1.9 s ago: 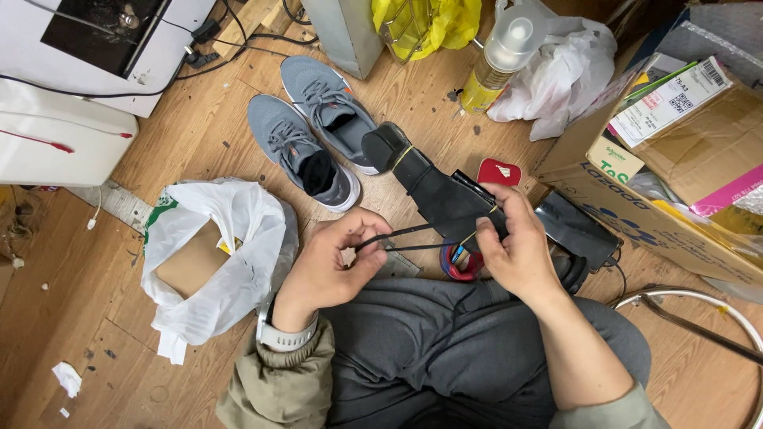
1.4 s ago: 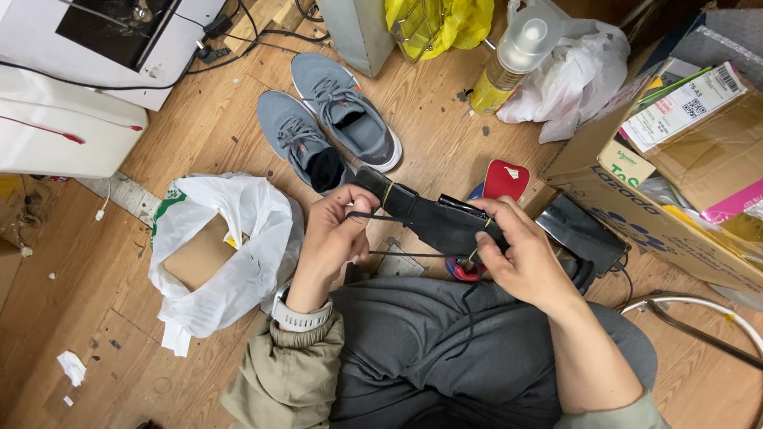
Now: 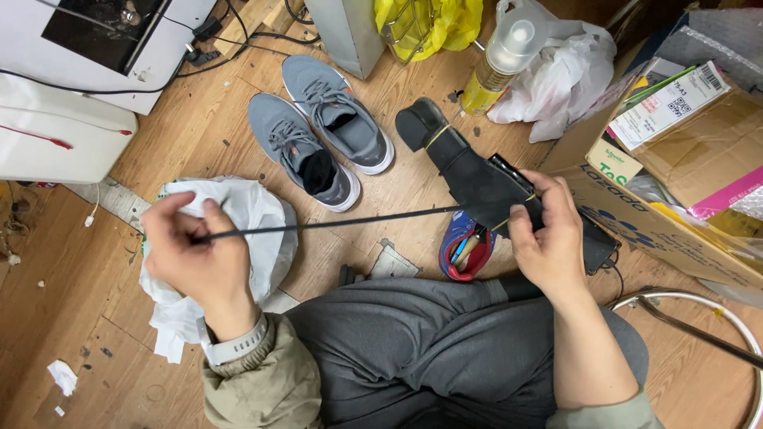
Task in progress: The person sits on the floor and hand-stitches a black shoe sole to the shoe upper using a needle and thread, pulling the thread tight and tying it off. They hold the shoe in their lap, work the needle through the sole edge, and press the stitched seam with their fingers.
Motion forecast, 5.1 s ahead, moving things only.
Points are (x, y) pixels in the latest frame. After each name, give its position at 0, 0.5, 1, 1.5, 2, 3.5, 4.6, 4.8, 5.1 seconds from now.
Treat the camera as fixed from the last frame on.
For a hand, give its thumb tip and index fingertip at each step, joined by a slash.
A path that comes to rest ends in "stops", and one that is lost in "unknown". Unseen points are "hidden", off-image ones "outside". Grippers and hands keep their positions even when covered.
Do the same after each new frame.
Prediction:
black shoe sole with rubber bands: (467, 173) (381, 199) (390, 204) (423, 208) (398, 206) (376, 199) (375, 200) (375, 200) (381, 202)
black shoelace: (322, 224) (312, 245) (308, 252) (328, 238) (310, 249) (308, 248) (413, 257) stops
left hand: (221, 201)/(202, 193) (395, 224)/(382, 194) (413, 235)/(397, 209) (424, 246)/(411, 225) (414, 230)/(402, 209) (402, 219)/(375, 198) (407, 228)/(376, 200) (401, 225)/(373, 198) (402, 223)/(376, 198)
right hand: (516, 207)/(519, 171) (439, 252)/(448, 211) (427, 235)/(437, 212) (451, 222)/(452, 218) (438, 251)/(425, 232) (436, 244)/(437, 222) (450, 240)/(451, 244) (450, 247)/(448, 236) (446, 250)/(436, 224)

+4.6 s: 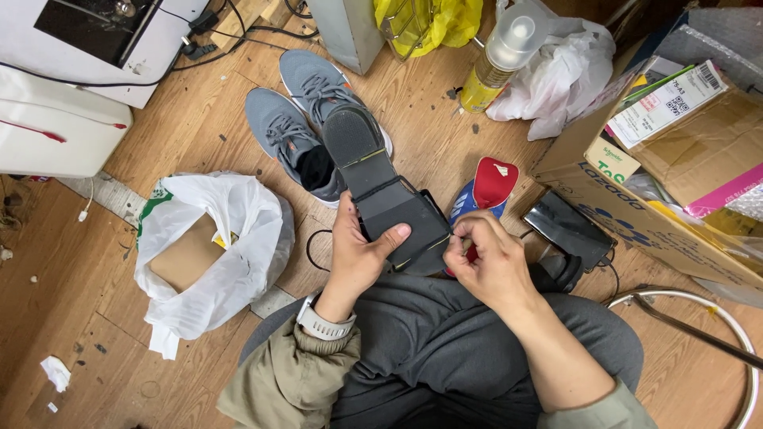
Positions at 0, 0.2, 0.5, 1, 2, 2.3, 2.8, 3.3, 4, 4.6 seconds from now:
black shoe sole with rubber bands: (380, 194) (381, 194) (386, 197) (399, 200) (431, 187) (441, 179) (481, 162) (469, 164) stops
black shoelace: (417, 251) (419, 248) (419, 248) (422, 255) (351, 231) (361, 230) (467, 269) (381, 250) (368, 231) (364, 230)
left hand: (412, 223)/(382, 194) (406, 220)/(378, 192) (407, 217)/(381, 192) (417, 229)/(394, 197) (443, 254)/(449, 252) (463, 266)/(466, 248) (484, 290)/(488, 284) (469, 255)/(474, 269) (452, 245)/(462, 235) (460, 240)/(445, 245)
right hand: (454, 235)/(455, 239) (454, 243)/(452, 232) (450, 246)/(440, 220) (464, 229)/(446, 219) (457, 219)/(444, 207) (464, 213)/(453, 203) (497, 205)/(487, 187) (491, 209)/(479, 188) (495, 209)/(482, 190) (483, 211)/(476, 189)

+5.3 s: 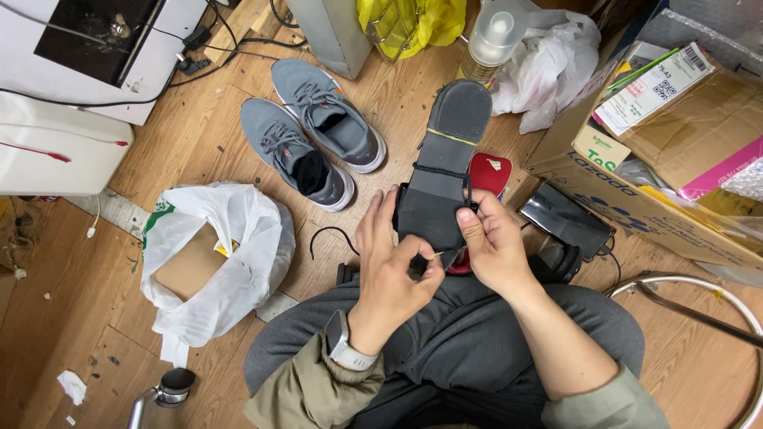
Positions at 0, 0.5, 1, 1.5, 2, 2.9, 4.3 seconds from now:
black shoe sole with rubber bands: (444, 169) (448, 172) (440, 179) (416, 196) (433, 205) (448, 184) (445, 170)
black shoelace: (348, 241) (358, 246) (389, 225) (416, 237) (392, 223) (398, 314) (444, 174)
left hand: (434, 253)/(425, 256) (443, 258)/(449, 232) (394, 238)/(400, 207) (432, 243)/(423, 214) (394, 233)/(380, 195) (304, 376)/(315, 369) (449, 248)/(457, 239)
right hand: (464, 213)/(453, 196) (466, 213)/(457, 194) (457, 217)/(447, 205) (448, 231)/(441, 216) (465, 229)/(458, 210) (477, 212)/(472, 196) (470, 209)/(460, 188)

